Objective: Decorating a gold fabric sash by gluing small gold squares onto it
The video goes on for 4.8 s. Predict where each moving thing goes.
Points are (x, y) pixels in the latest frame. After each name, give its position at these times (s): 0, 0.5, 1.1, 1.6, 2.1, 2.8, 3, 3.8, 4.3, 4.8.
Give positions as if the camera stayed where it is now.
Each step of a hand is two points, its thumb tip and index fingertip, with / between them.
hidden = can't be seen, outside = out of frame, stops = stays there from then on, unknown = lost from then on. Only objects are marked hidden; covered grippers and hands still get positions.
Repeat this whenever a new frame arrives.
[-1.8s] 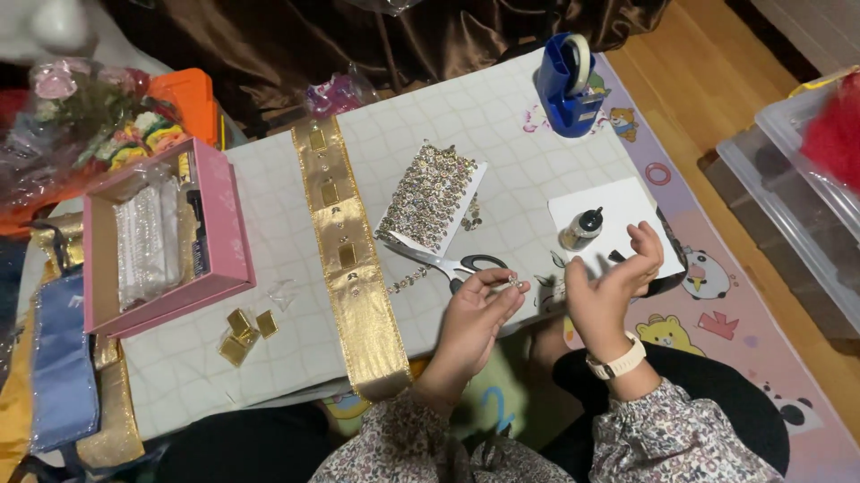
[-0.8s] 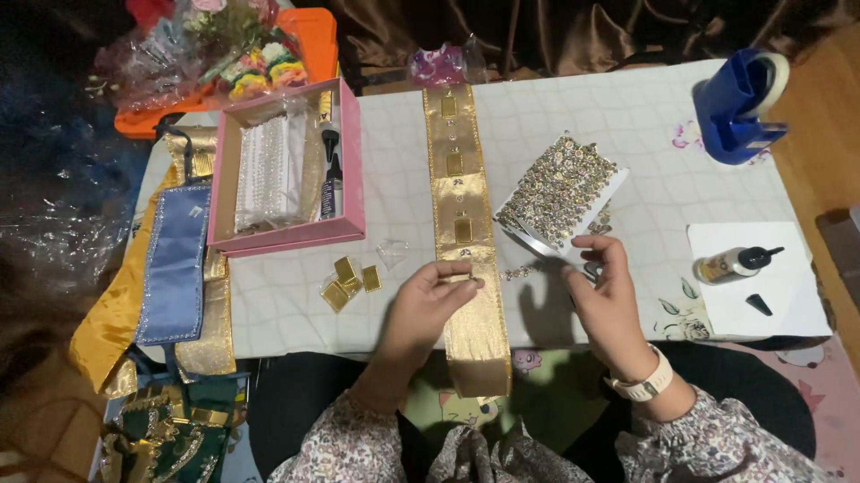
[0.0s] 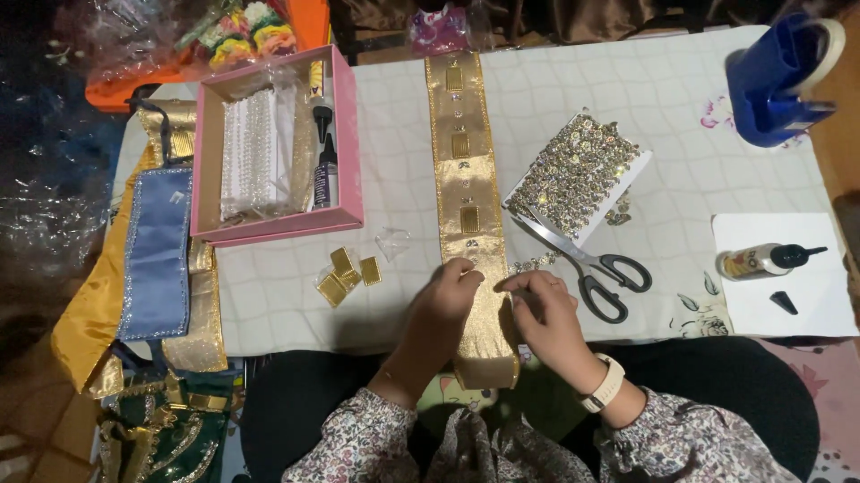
left hand: (477, 283)/(479, 276) (476, 270)/(476, 282) (472, 264)/(474, 284) (455, 314)/(467, 288) (475, 323)/(470, 283) (474, 319)/(468, 282) (472, 319)/(467, 281) (459, 289)/(447, 295) (473, 271)/(467, 266) (486, 280)/(468, 277)
right hand: (515, 304)/(504, 289) (514, 305)/(504, 293) (511, 302)/(503, 291) (501, 301)/(498, 297) (491, 317)/(485, 284) (490, 316)/(482, 282) (489, 315)/(484, 281) (506, 298)/(521, 293) (514, 287)/(518, 290) (510, 294)/(515, 294)

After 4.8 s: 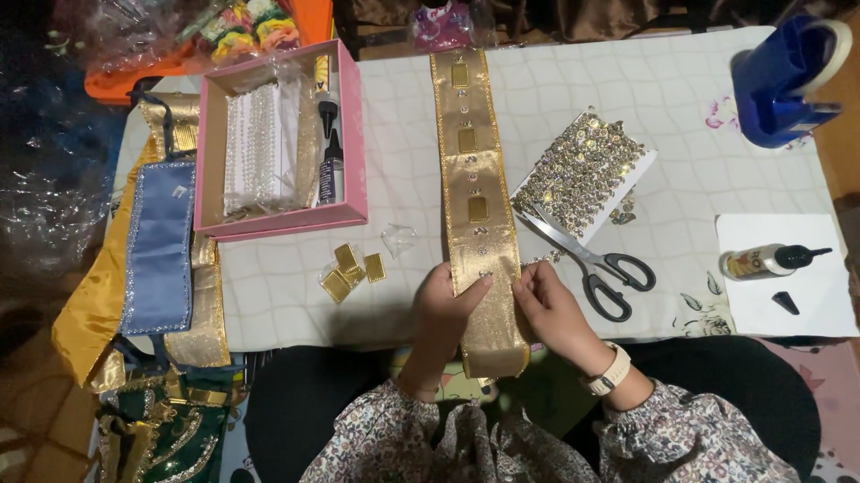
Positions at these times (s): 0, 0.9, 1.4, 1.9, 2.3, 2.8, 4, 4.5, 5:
left hand: (493, 275)/(474, 272) (501, 271)/(478, 282) (510, 269)/(479, 286) (502, 277)/(476, 286) (491, 266)/(474, 291) (489, 268)/(472, 287) (494, 267)/(481, 275) (481, 260)/(472, 294) (490, 270)/(477, 298)
right hand: (514, 290)/(519, 290) (513, 291)/(518, 291) (505, 274)/(509, 269) (486, 263)/(495, 273) (491, 268)/(509, 285) (486, 261)/(515, 283) (482, 262)/(501, 279) stops

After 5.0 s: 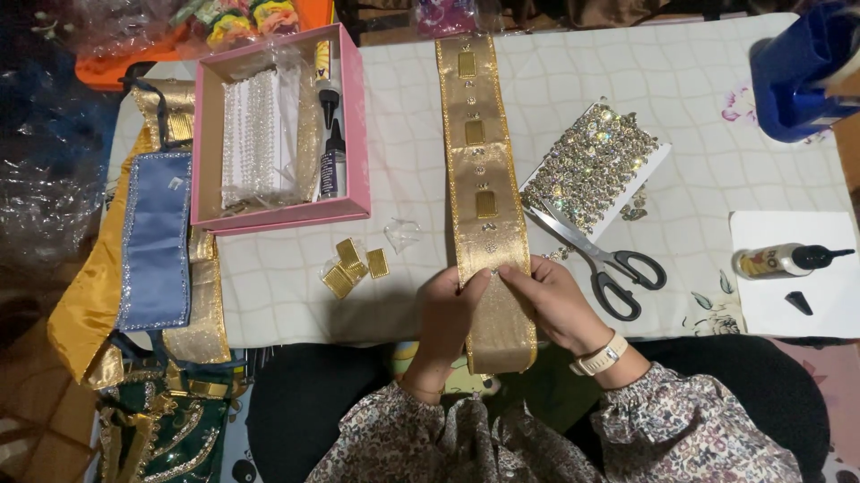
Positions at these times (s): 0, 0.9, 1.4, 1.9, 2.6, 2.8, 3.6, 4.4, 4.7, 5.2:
right hand: (490, 260)/(506, 276) (493, 264)/(505, 276) (491, 261)/(505, 276) (492, 265)/(506, 277) (499, 268)/(502, 274) stops

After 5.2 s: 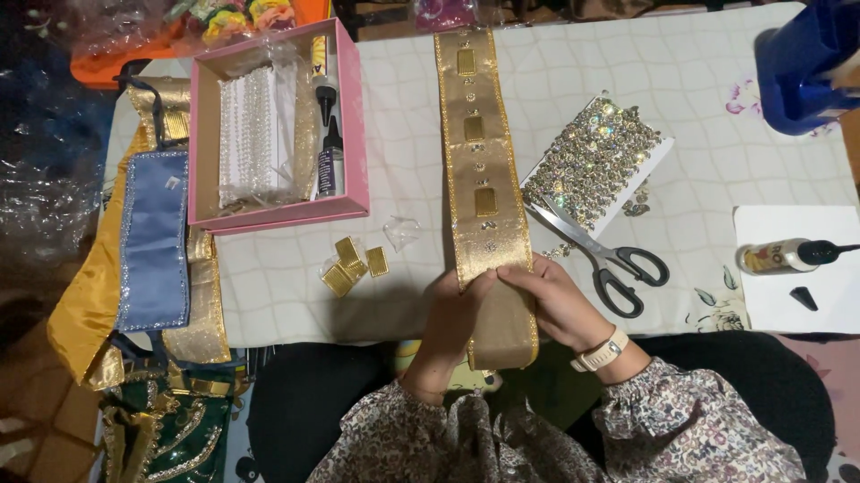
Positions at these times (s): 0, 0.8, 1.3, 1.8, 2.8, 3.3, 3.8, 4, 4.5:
left hand: (498, 268)/(490, 284) (498, 263)/(493, 272) (479, 258)/(486, 281) (482, 259)/(481, 287) (496, 267)/(481, 287) (493, 262)/(486, 283) stops

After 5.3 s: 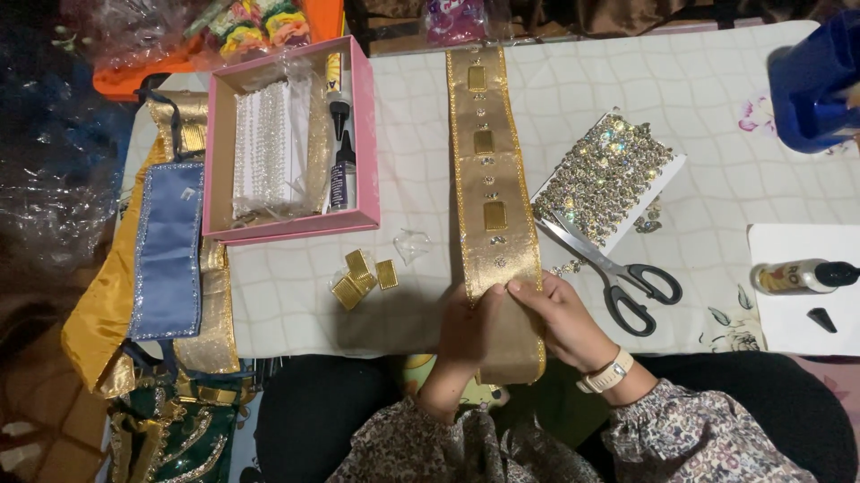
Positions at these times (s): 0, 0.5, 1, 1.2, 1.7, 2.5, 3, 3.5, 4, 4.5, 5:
left hand: (504, 285)/(498, 297) (493, 277)/(496, 292) (502, 284)/(498, 299) (491, 281)/(490, 301) (521, 288)/(500, 308) (510, 285)/(494, 313) (502, 279)/(489, 304) stops

